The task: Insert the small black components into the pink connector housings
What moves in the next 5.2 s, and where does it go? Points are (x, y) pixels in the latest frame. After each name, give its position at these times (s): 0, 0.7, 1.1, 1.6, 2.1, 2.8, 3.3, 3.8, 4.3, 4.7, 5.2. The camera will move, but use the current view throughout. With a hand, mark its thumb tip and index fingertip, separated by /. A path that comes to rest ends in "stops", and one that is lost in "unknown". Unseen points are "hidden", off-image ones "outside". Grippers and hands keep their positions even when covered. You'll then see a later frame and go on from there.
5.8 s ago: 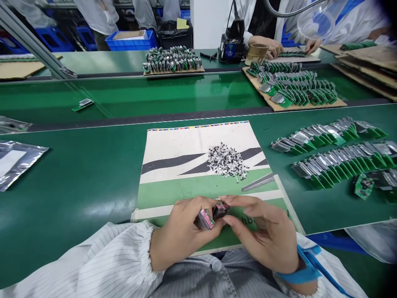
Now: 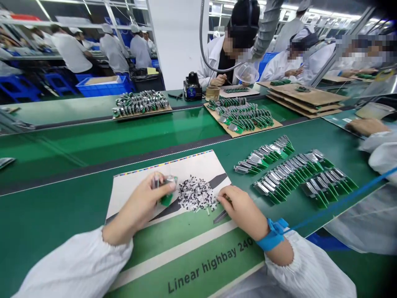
small metal-cased module with pink connector: (158, 182) (169, 230) (168, 243) (169, 253) (169, 255) (170, 255) (170, 258) (170, 258) (169, 258) (170, 258) (170, 267)
green circuit board with display: (169, 190) (181, 234) (186, 237) (186, 247) (186, 247) (187, 248) (185, 249) (185, 250) (186, 250) (185, 252) (185, 256)
left hand: (177, 181)/(162, 184) (190, 230)/(176, 230) (188, 241)/(173, 245) (191, 251)/(174, 254) (192, 253)/(175, 256) (192, 253)/(175, 258) (191, 252)/(174, 258) (191, 252)/(173, 261) (190, 254)/(173, 259) (190, 254)/(172, 262) (190, 260)/(174, 271)
right hand: (221, 196)/(220, 203) (225, 202)/(220, 202) (212, 230)/(210, 232) (199, 245)/(188, 255) (200, 249)/(189, 256) (200, 253)/(187, 260) (199, 251)/(185, 261) (198, 252)/(185, 266) (198, 245)/(191, 259) (198, 249)/(186, 266) (198, 250)/(194, 254)

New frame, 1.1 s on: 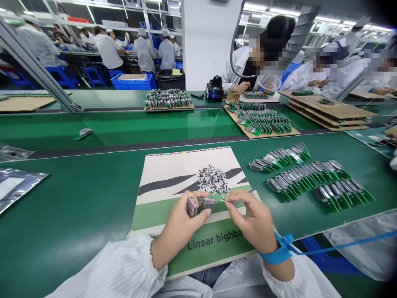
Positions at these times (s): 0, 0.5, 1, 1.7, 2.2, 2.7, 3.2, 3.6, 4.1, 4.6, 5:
small metal-cased module with pink connector: (192, 207) (193, 214) (193, 214) (194, 215) (193, 217) (194, 217) (193, 217) (193, 217) (194, 222) (195, 222) (194, 211)
green circuit board with display: (207, 205) (208, 210) (208, 210) (209, 211) (207, 211) (207, 212) (208, 212) (207, 213) (208, 215) (207, 213) (224, 202)
left hand: (207, 209)/(196, 209) (210, 215)/(197, 215) (212, 216)/(198, 216) (211, 217)/(197, 218) (210, 216)/(197, 217) (210, 217)/(197, 219) (210, 218)/(196, 218) (209, 218)/(196, 219) (210, 221)/(199, 223) (209, 219)/(200, 224) (207, 210)/(197, 212)
right hand: (230, 202)/(229, 203) (219, 209)/(213, 211) (221, 211)/(214, 211) (220, 214)/(212, 213) (219, 213)/(211, 214) (219, 213)/(211, 216) (218, 209)/(215, 214) (218, 212)/(212, 217) (218, 213)/(219, 210) (218, 213)/(219, 210) (233, 207)/(229, 201)

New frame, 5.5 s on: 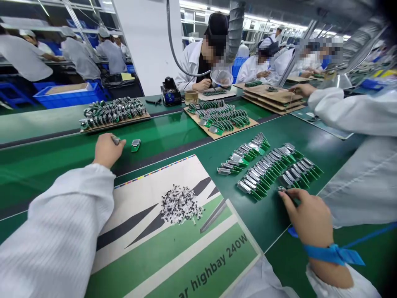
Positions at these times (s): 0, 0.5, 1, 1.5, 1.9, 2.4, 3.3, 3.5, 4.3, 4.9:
small metal-cased module with pink connector: (115, 140) (144, 135) (128, 212) (138, 268) (141, 278) outside outside outside outside outside
green circuit board with display: (136, 145) (145, 146) (149, 217) (170, 250) (178, 245) (185, 262) (187, 264) (186, 262) (188, 265) (188, 255)
left hand: (133, 138)/(122, 142) (151, 142)/(144, 137) (153, 204)/(136, 209) (166, 255)/(146, 262) (167, 270)/(147, 279) outside outside outside outside (176, 292)/outside
right hand: (281, 191)/(285, 194) (263, 187)/(269, 189) (207, 208)/(207, 211) (196, 222)/(199, 230) (191, 237)/(189, 244) (185, 272)/(168, 281) (182, 286)/outside (179, 281)/(170, 293) (180, 277)/(182, 287) (179, 274)/(174, 270)

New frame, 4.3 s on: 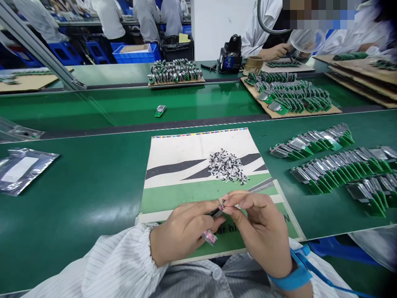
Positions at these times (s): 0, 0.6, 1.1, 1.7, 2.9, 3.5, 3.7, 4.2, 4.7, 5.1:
small metal-cased module with pink connector: (209, 238) (205, 212) (191, 151) (180, 106) (196, 191) (198, 198) (198, 199) (199, 200) (199, 203) (200, 205)
green circuit board with display: (218, 210) (221, 203) (306, 209) (351, 190) hidden hidden hidden hidden hidden hidden
green circuit board with display: (161, 110) (161, 110) (178, 106) (192, 103) (213, 183) (215, 191) (213, 189) (209, 189) stops
left hand: (218, 223)/(215, 235) (221, 216)/(211, 219) unknown
right hand: (231, 207)/(238, 211) (227, 206)/(225, 201) (312, 199)/(295, 188) (344, 185)/(348, 179) (245, 175)/(242, 182) (236, 189)/(228, 194) (230, 193)/(222, 194) (227, 201)/(221, 201) (229, 204)/(219, 206) (228, 208)/(218, 199)

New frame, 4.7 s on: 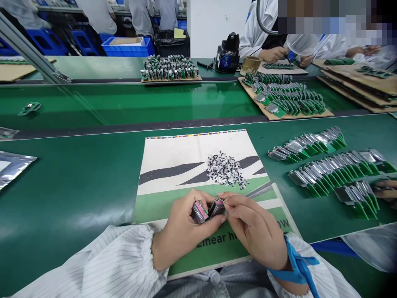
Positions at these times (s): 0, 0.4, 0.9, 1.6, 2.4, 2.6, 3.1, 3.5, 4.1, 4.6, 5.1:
small metal-cased module with pink connector: (199, 212) (200, 214) (199, 214) (200, 214) (201, 214) (201, 214) (201, 214) (200, 214) (197, 221) stops
left hand: (221, 216)/(201, 217) (219, 216)/(204, 217) (220, 217)/(204, 217) (219, 216)/(204, 217) (218, 214)/(206, 217) (218, 213)/(206, 217) (219, 215)/(205, 218) (220, 216)/(205, 218) (221, 223)/(203, 223) (222, 225)/(204, 225) (222, 225)/(206, 226)
right hand: (231, 213)/(221, 216) (229, 217)/(220, 209) (231, 220)/(223, 217) (230, 218)/(222, 216) (229, 209)/(232, 220) (229, 209)/(232, 219) (230, 209)/(241, 216) (231, 210)/(237, 229) (235, 215)/(244, 243) (236, 216)/(231, 218) (234, 215)/(233, 230)

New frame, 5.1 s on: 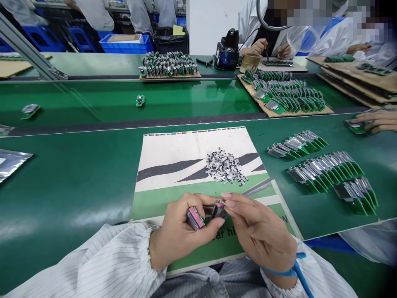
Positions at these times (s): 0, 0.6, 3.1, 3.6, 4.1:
small metal-cased module with pink connector: (195, 219) (194, 216) (193, 92) (200, 91) (158, 165)
green circuit board with display: (218, 210) (216, 208) (339, 194) (342, 193) hidden
green circuit board with coin cell: (140, 101) (140, 101) (193, 94) (202, 96) (172, 167)
left hand: (220, 222)/(203, 222) (216, 218)/(201, 219) (198, 98)/(193, 97) (205, 96)/(201, 96) (177, 172)/(161, 169)
right hand: (232, 211)/(230, 226) (230, 206)/(232, 223) (330, 187)/(327, 191) (340, 192)/(337, 189) (265, 179)/(262, 183)

